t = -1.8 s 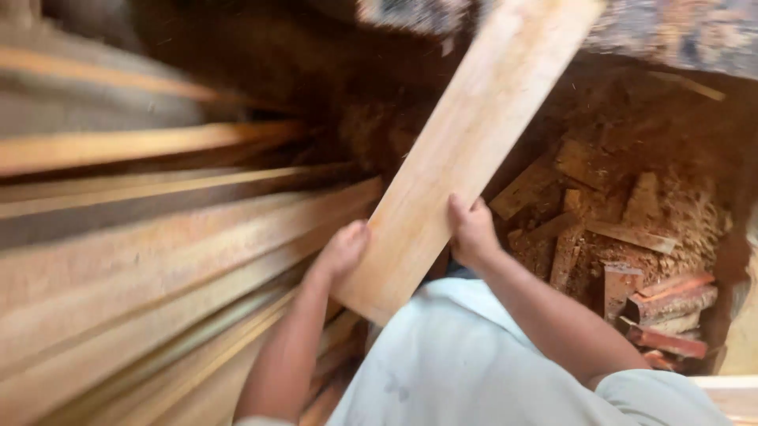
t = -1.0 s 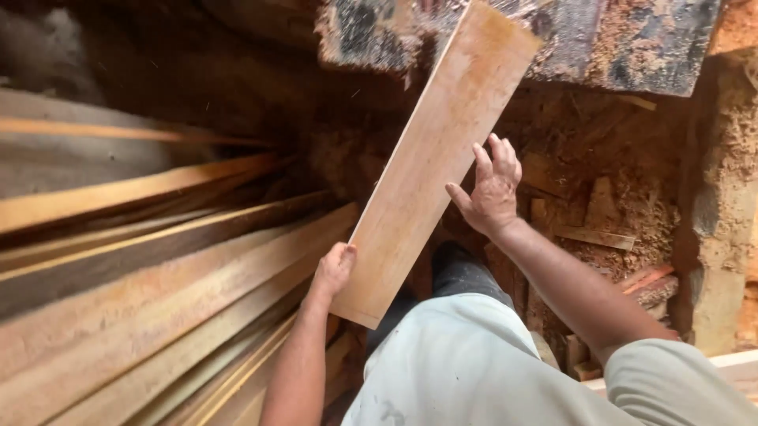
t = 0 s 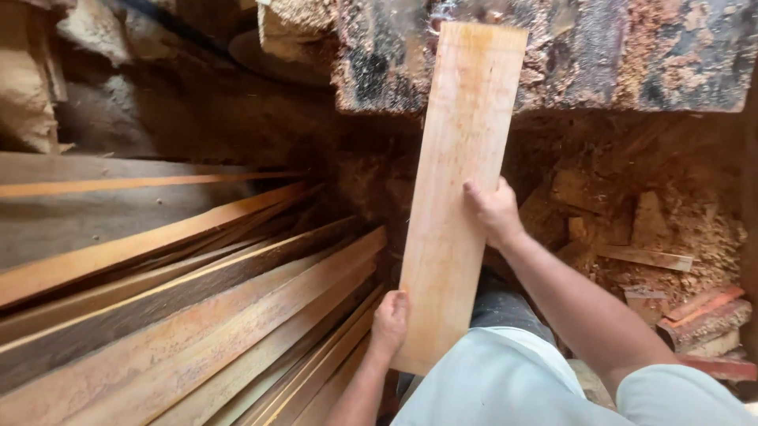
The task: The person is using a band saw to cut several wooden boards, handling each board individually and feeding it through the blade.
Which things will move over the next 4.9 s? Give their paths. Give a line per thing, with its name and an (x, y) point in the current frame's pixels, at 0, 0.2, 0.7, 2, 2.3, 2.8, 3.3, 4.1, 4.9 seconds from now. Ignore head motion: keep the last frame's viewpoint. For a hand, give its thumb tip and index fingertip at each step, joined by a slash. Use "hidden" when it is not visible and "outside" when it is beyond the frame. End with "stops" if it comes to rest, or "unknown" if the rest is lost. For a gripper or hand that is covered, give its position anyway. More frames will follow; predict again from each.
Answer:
pale wide wooden board: (457, 199) (461, 193) (459, 179) (460, 158) (459, 153) (454, 144) (423, 203) (404, 204) (406, 168)
left hand: (402, 293)/(407, 299) (411, 291)/(413, 302) (427, 284)/(421, 287) (425, 259)/(418, 269) (423, 254)/(417, 263) (422, 243)/(416, 254) (389, 297)/(385, 301) (377, 301)/(375, 306) (380, 265)/(376, 275)
right hand: (468, 181)/(480, 175) (466, 174)/(479, 167) (466, 157)/(479, 150) (466, 127)/(482, 134) (465, 122)/(481, 128) (463, 110)/(478, 117) (429, 196)/(447, 184) (410, 178)/(427, 164) (413, 129)/(427, 122)

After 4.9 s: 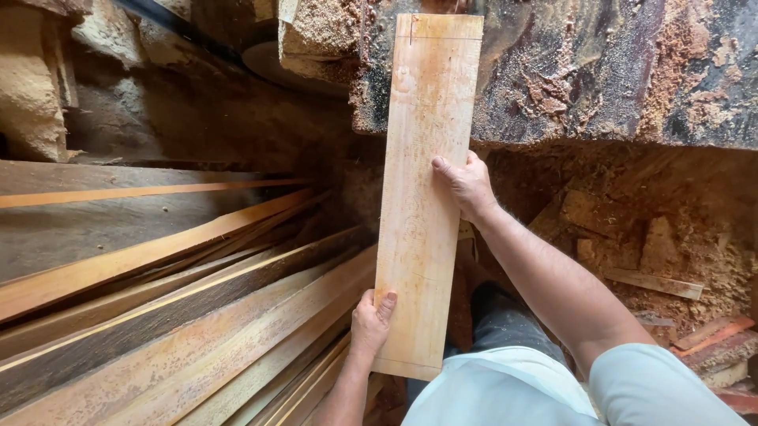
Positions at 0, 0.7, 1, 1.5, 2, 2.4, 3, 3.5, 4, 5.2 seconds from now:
pale wide wooden board: (424, 195) (424, 191) (424, 186) (426, 176) (389, 271) (238, 410) (399, 229) (417, 214) (421, 202) (422, 182)
left hand: (394, 294)/(388, 301) (392, 288)/(385, 297) (393, 282)/(385, 294) (395, 265)/(389, 281) (342, 360)/(329, 359) outside (359, 354)/(355, 348) (379, 331)/(381, 329) (382, 321)/(383, 324) (381, 308)/(382, 312)
right hand: (436, 159)/(447, 150) (435, 152)/(446, 144) (436, 145)/(446, 138) (439, 134)/(451, 148) (380, 278)/(403, 214) (295, 374)/(305, 335) (407, 236)/(408, 221) (427, 207)/(431, 200) (430, 191)/(434, 186) (428, 173)/(430, 171)

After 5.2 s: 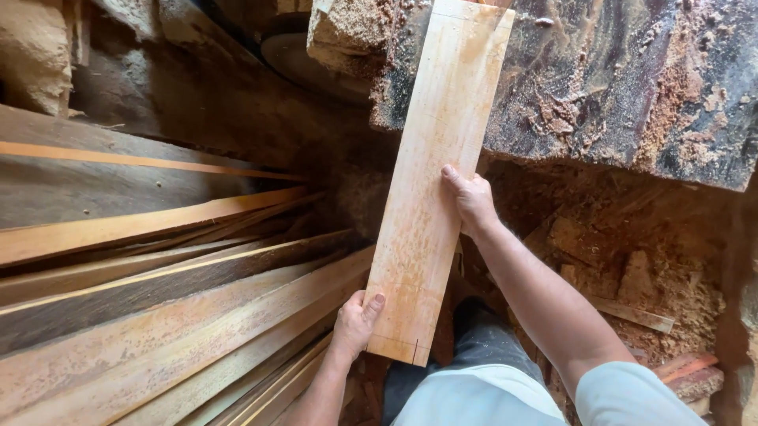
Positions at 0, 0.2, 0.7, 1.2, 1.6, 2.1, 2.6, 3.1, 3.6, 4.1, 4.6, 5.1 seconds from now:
pale wide wooden board: (435, 181) (431, 217) (473, 221) (474, 211) (474, 214) (478, 214) (479, 207) (483, 196) (462, 254) (561, 401) outside outside
left hand: (381, 300)/(378, 308) (381, 330)/(377, 339) (424, 336)/(417, 343) (429, 323)/(422, 329) (430, 328)/(423, 336) (435, 325)/(428, 335) (435, 317)/(424, 333) (436, 304)/(426, 321) (393, 366)/(378, 370) outside outside outside
right hand: (444, 171)/(442, 172) (446, 207)/(443, 205) (490, 212)/(483, 211) (490, 210)/(490, 202) (491, 205)/(490, 200) (495, 198)/(491, 197) (496, 190)/(491, 190) (499, 177)/(493, 176) (493, 271)/(487, 266) outside outside outside

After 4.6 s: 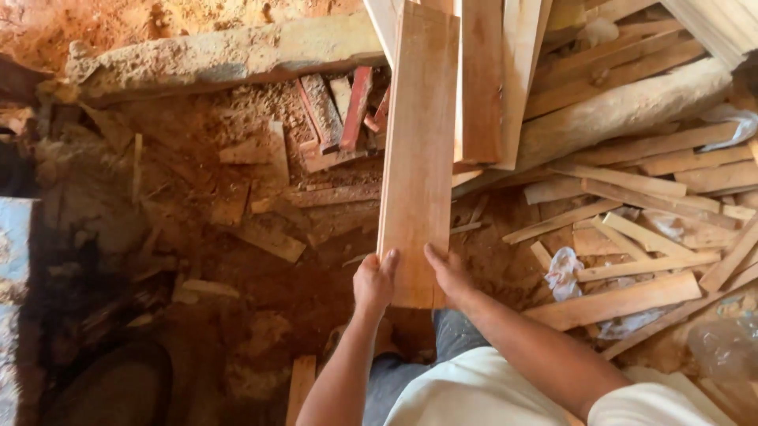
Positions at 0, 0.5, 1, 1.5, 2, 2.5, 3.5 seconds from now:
pale wide wooden board: (419, 156) (429, 83) (406, 91) (384, 100) stops
left hand: (395, 253)/(387, 268) (396, 286)/(385, 284) outside outside (252, 421)/(255, 420) (308, 213)/(309, 215) (324, 123)/(324, 125)
right hand: (413, 242)/(428, 238) (466, 110)/(483, 110) (375, 256)/(381, 237) (301, 330)/(317, 303) (327, 235)/(360, 207) (352, 134)/(381, 95) (364, 130)/(376, 134)

